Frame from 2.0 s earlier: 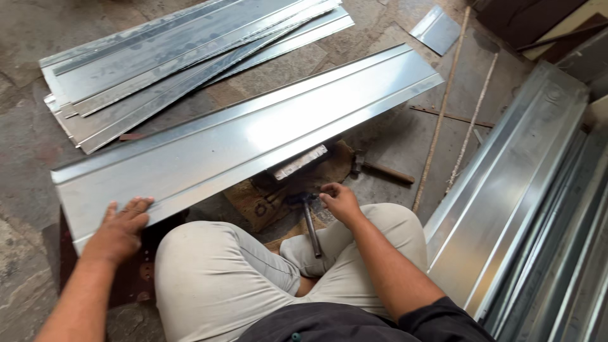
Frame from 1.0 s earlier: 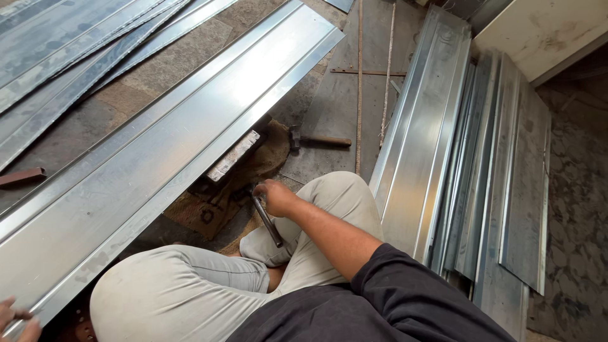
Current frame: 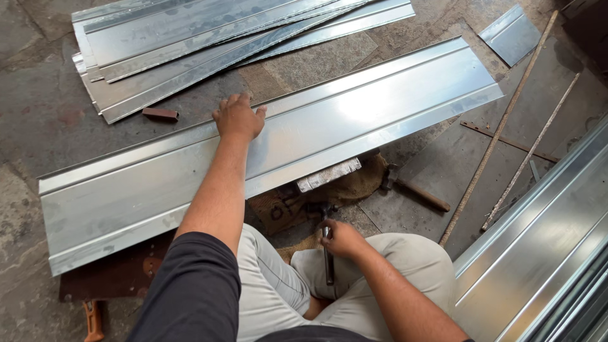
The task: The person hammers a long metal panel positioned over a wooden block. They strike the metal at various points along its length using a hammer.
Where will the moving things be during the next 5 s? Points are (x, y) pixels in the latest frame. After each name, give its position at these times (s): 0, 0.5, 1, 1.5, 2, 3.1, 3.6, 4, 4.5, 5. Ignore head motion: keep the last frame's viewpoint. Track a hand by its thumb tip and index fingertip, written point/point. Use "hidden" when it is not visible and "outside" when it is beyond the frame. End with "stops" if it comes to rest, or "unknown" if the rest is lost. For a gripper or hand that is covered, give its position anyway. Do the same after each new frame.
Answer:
long ribbed metal panel: (271, 144) (264, 144) (258, 137) (260, 137) (253, 136) (244, 141) (238, 143) stops
ball-peen hammer with metal handle: (327, 242) (330, 238) (360, 241) (511, 232) (508, 179) (497, 155) (392, 144) (361, 183) (490, 217) (527, 205)
left hand: (264, 108)/(246, 96) (253, 92)/(240, 107) (256, 87)/(240, 104) (259, 86)/(245, 102) (244, 83)/(227, 101) (228, 90)/(215, 102) (223, 97)/(209, 107) (222, 97)/(207, 110) (220, 96)/(205, 111) (215, 101)/(198, 113)
right hand: (321, 240)/(322, 226) (324, 237)/(337, 210) (347, 236)/(359, 217) (387, 197)/(402, 178) (478, 169)/(488, 162) (474, 189)/(475, 170) (396, 182)/(398, 166) (360, 205)/(367, 196) (405, 197)/(406, 178) (480, 209)/(474, 198)

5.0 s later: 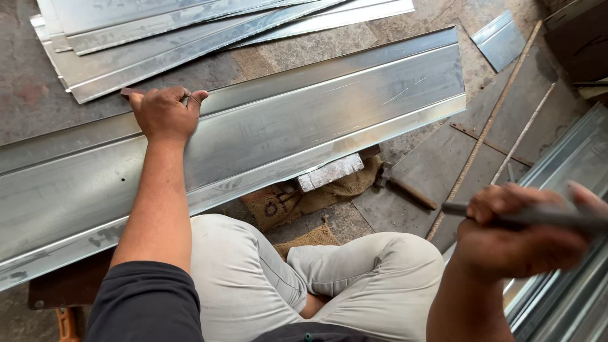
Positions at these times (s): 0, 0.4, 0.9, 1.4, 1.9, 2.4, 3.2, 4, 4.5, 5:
long ribbed metal panel: (233, 143) (231, 137) (223, 138) (220, 137) (225, 140) (251, 131) (231, 140) (221, 147) (216, 148) (215, 151)
ball-peen hammer with metal handle: (556, 219) (377, 151) (356, 177) (359, 175) (350, 173) (381, 168) (438, 157) (494, 241) (549, 225) (512, 162)
left hand: (207, 92)/(188, 106) (199, 93)/(181, 103) (188, 93)/(168, 106) (187, 97)/(163, 111) (222, 102)/(201, 95) (295, 88)/(267, 72) (276, 95)/(250, 79) (264, 100)/(239, 83) (251, 105)/(227, 88) (244, 107)/(220, 92)
right hand: (507, 221)/(500, 208) (383, 185)/(385, 173) (359, 186)/(363, 179) (366, 195)/(367, 185) (352, 191)/(354, 183) (378, 182)/(369, 185) (439, 198)/(436, 180) (425, 206)/(427, 185) (487, 219)/(490, 199) (478, 205)/(479, 179)

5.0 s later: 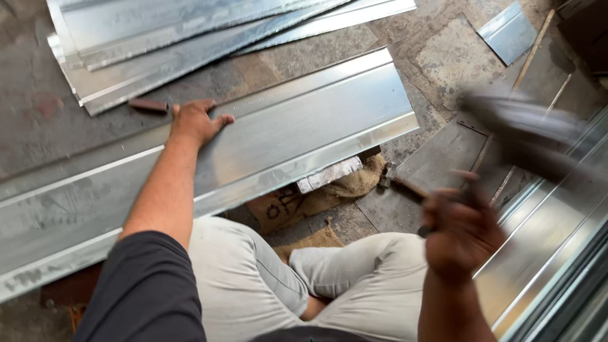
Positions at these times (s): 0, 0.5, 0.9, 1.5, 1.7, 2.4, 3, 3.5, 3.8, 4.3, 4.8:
long ribbed metal panel: (209, 161) (206, 160) (203, 163) (202, 166) (200, 167) (202, 166) (184, 172) (182, 169) (183, 172) stops
ball-peen hammer with metal handle: (494, 171) (386, 159) (346, 190) (354, 182) (348, 185) (464, 153) (427, 152) (388, 162) (537, 265) (568, 221) (457, 153)
left hand: (236, 119)/(215, 104) (229, 119)/(208, 104) (225, 123)/(204, 108) (220, 126)/(198, 111) (217, 129)/(196, 113) (291, 137)/(284, 81) (275, 141)/(261, 81) (268, 143)/(252, 87) (261, 148)/(247, 91) (255, 149)/(240, 94) (246, 149)/(233, 93)
right hand: (459, 217)/(461, 189) (394, 195)/(395, 177) (355, 210)/(356, 197) (365, 206)/(367, 190) (355, 203)/(357, 192) (461, 204)/(451, 188) (425, 202)/(418, 195) (385, 196)/(388, 188) (456, 242)/(445, 215) (501, 222)/(491, 211) (450, 201)/(439, 194)

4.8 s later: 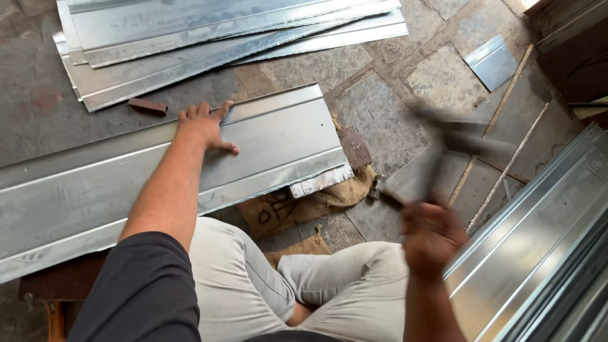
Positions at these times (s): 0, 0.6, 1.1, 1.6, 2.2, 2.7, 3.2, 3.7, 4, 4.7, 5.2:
long ribbed metal panel: (169, 173) (167, 172) (165, 173) (164, 176) (159, 181) (152, 177) (154, 175) (154, 176) (155, 179) (169, 166) (167, 163)
ball-peen hammer with metal handle: (439, 169) (447, 163) (379, 176) (352, 189) (355, 180) (348, 186) (343, 183) (514, 231) (370, 167) (484, 166) (430, 159)
left hand: (239, 155)/(230, 100) (232, 156)/(224, 102) (226, 157)/(221, 102) (221, 157)/(215, 105) (220, 160)/(214, 108) (256, 150)/(232, 108) (283, 161)/(260, 113) (287, 160)/(264, 111) (288, 159)/(266, 111) (292, 153)/(270, 104) (294, 152)/(271, 102)
right hand: (431, 214)/(422, 208) (432, 207)/(424, 209) (382, 202)/(378, 200) (361, 207)/(361, 203) (358, 201)/(359, 196) (352, 202)/(351, 203) (340, 196)/(349, 186) (471, 228)/(477, 209) (373, 182)/(377, 173) (443, 193)/(442, 178) (419, 191)/(419, 181)

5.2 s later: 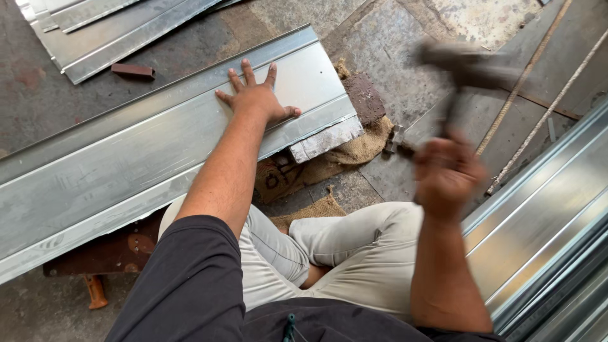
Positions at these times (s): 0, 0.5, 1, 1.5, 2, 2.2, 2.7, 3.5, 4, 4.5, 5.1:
ball-peen hammer with metal handle: (453, 106) (393, 112) (374, 126) (355, 139) (380, 140) (399, 112) (349, 144) (501, 97) (418, 102) (386, 112) (387, 108)
left hand: (302, 115)/(270, 62) (298, 115)/(267, 65) (298, 114)/(267, 63) (302, 114)/(269, 64) (303, 115)/(269, 65) (302, 112)/(267, 68) (295, 122)/(275, 70) (302, 119)/(279, 75) (306, 117)/(282, 75) (309, 116)/(286, 74) (307, 111)/(284, 70)
right hand: (440, 145)/(441, 134) (399, 137)/(397, 131) (378, 145)/(376, 146) (365, 156)/(365, 151) (366, 163)/(369, 154) (393, 147)/(394, 135) (363, 146)/(366, 136) (451, 130)/(467, 112) (405, 134)/(414, 115) (387, 133)/(393, 118) (381, 138)/(393, 116)

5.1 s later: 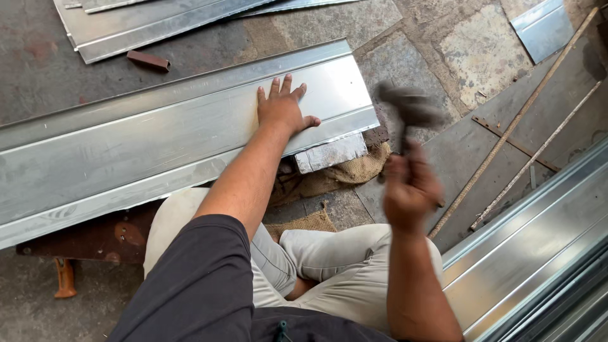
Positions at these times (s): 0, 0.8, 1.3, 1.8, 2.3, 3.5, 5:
long ribbed metal panel: (187, 133) (194, 142) (184, 143) (184, 146) (186, 146) (188, 148) (192, 151)
ball-peen hammer with metal handle: (405, 138) (462, 195) (498, 189) (530, 185) (458, 148) (428, 171) (378, 168)
left hand: (321, 128)/(305, 87) (309, 135)/(305, 93) (308, 133)/(302, 92) (299, 136)/(305, 95) (301, 136)/(305, 96) (302, 136)/(304, 96) (302, 138)/(301, 101)
right hand: (395, 164)/(408, 145) (407, 188)/(416, 171) (418, 188)/(419, 170) (459, 189)/(460, 174) (427, 179)/(441, 154) (390, 189)/(402, 169) (371, 176)/(377, 163)

